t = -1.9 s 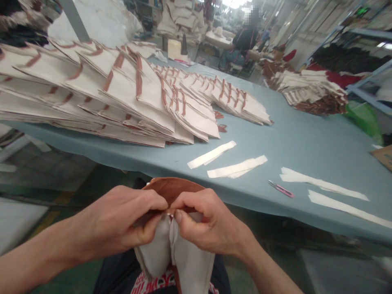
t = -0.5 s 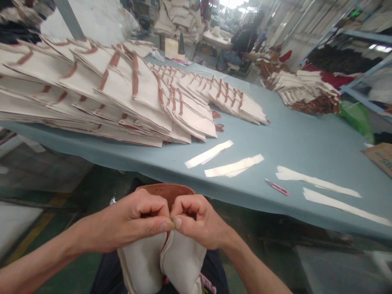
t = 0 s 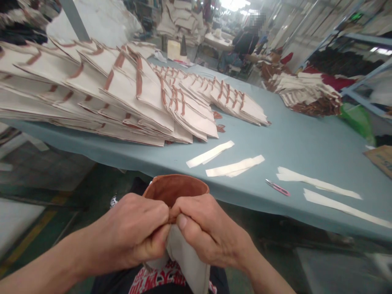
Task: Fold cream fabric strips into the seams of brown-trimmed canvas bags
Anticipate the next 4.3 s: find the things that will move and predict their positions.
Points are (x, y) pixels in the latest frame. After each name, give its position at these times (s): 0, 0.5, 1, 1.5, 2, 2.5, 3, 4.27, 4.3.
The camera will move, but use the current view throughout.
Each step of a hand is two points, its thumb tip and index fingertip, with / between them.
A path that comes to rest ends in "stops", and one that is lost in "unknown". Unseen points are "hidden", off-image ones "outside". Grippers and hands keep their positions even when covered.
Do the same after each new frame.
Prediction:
brown-trimmed canvas bag: (178, 235) (165, 232) (181, 234) (182, 235) (181, 236) (177, 244) (179, 239) (179, 227) (178, 227)
left hand: (162, 219)/(150, 247) (149, 208)/(131, 227) (164, 213)/(175, 210) (174, 216)/(166, 229) (175, 211)/(167, 233) (169, 223)/(158, 237) (173, 219)/(166, 231) (172, 210)/(170, 226) (172, 211)/(169, 226)
right hand: (179, 221)/(180, 238) (193, 193)/(198, 207) (182, 224)/(192, 227) (184, 217)/(190, 220) (168, 238)/(186, 221) (162, 239)/(180, 226) (173, 226)/(183, 220) (182, 211)/(183, 217) (182, 211)/(183, 218)

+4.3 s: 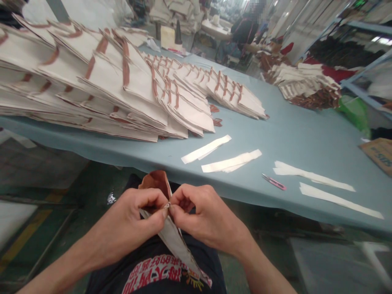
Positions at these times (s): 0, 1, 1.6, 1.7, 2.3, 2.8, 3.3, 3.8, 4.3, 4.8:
brown-trimmed canvas bag: (170, 227) (166, 231) (169, 239) (168, 236) (167, 235) (166, 233) (166, 234) (163, 229) (149, 202) (158, 217)
left hand: (163, 210)/(160, 225) (158, 211)/(156, 230) (162, 208)/(162, 228) (162, 208)/(164, 226) (159, 208)/(159, 223) (163, 209)/(160, 224) (166, 214)/(156, 230) (160, 209)/(162, 225) (160, 206)/(164, 218) (166, 210)/(164, 221)
right hand: (173, 210)/(175, 217) (168, 215)/(172, 218) (166, 218)/(173, 219) (168, 216)/(172, 220) (169, 210)/(171, 216) (168, 211)/(172, 219) (167, 215)/(172, 222) (174, 205)/(173, 206) (157, 216)/(165, 217) (163, 215)/(171, 217)

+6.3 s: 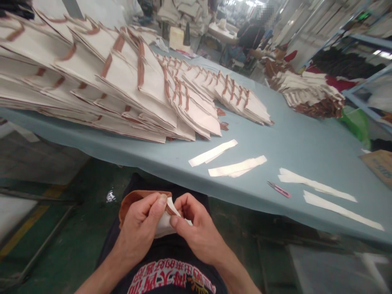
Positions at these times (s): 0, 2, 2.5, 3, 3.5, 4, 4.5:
brown-trimmed canvas bag: (160, 219) (175, 199) (179, 203) (182, 205) (179, 207) (182, 204) (184, 195)
left hand: (167, 196)/(169, 217) (172, 187)/(170, 199) (189, 175)/(194, 167) (189, 174)/(192, 163) (189, 176)/(191, 167) (197, 167)/(197, 163) (196, 164)/(195, 166)
right hand: (170, 220)/(175, 216) (197, 161)/(196, 165) (199, 160)/(198, 167) (199, 158)/(198, 165) (201, 155)/(201, 163) (202, 151)/(204, 160) (225, 137)/(225, 144)

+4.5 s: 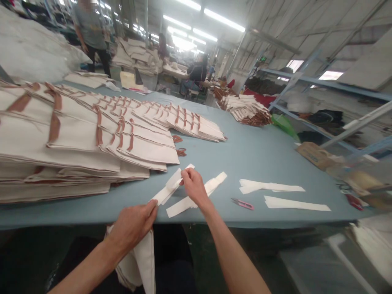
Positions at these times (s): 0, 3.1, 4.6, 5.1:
brown-trimmed canvas bag: (138, 260) outside outside outside
cream fabric strip: (171, 185) (136, 265) outside outside
left hand: (153, 208)/(154, 210) (126, 266)/(142, 265) outside unknown
right hand: (179, 170)/(181, 177) (149, 229)/(150, 254) outside outside

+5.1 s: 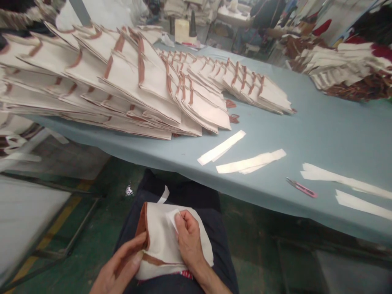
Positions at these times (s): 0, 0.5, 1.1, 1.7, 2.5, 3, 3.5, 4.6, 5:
brown-trimmed canvas bag: (164, 241) (164, 238) (179, 216) (168, 226) (170, 219) (169, 221) (168, 218) (140, 214) (163, 236)
cream fabric strip: (175, 218) (176, 217) (197, 222) (189, 217) (190, 210) (188, 211) (187, 210) (178, 231) (182, 248)
right hand: (175, 212)/(175, 225) (177, 211)/(176, 224) (193, 220)/(196, 231) (184, 214)/(192, 227) (183, 207)/(191, 218) (181, 206)/(188, 218) (180, 205)/(187, 218) (174, 205)/(179, 217) (174, 214)/(180, 227)

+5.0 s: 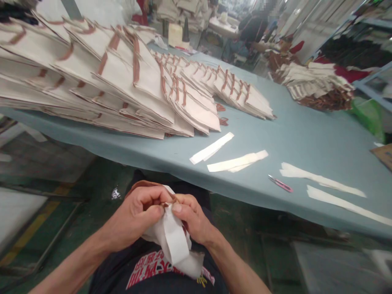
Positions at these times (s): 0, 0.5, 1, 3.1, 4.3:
brown-trimmed canvas bag: (158, 229) (167, 226) (165, 213) (178, 228) (172, 224)
cream fabric strip: (176, 239) (190, 234) (180, 216) (172, 254) (179, 248)
left hand: (165, 210)/(164, 218) (176, 213)/(182, 219) (174, 207)/(182, 208) unknown
right hand: (169, 206)/(174, 221) (198, 191)/(194, 198) (179, 212)/(186, 220) (170, 219)/(187, 220) (177, 221)/(180, 223)

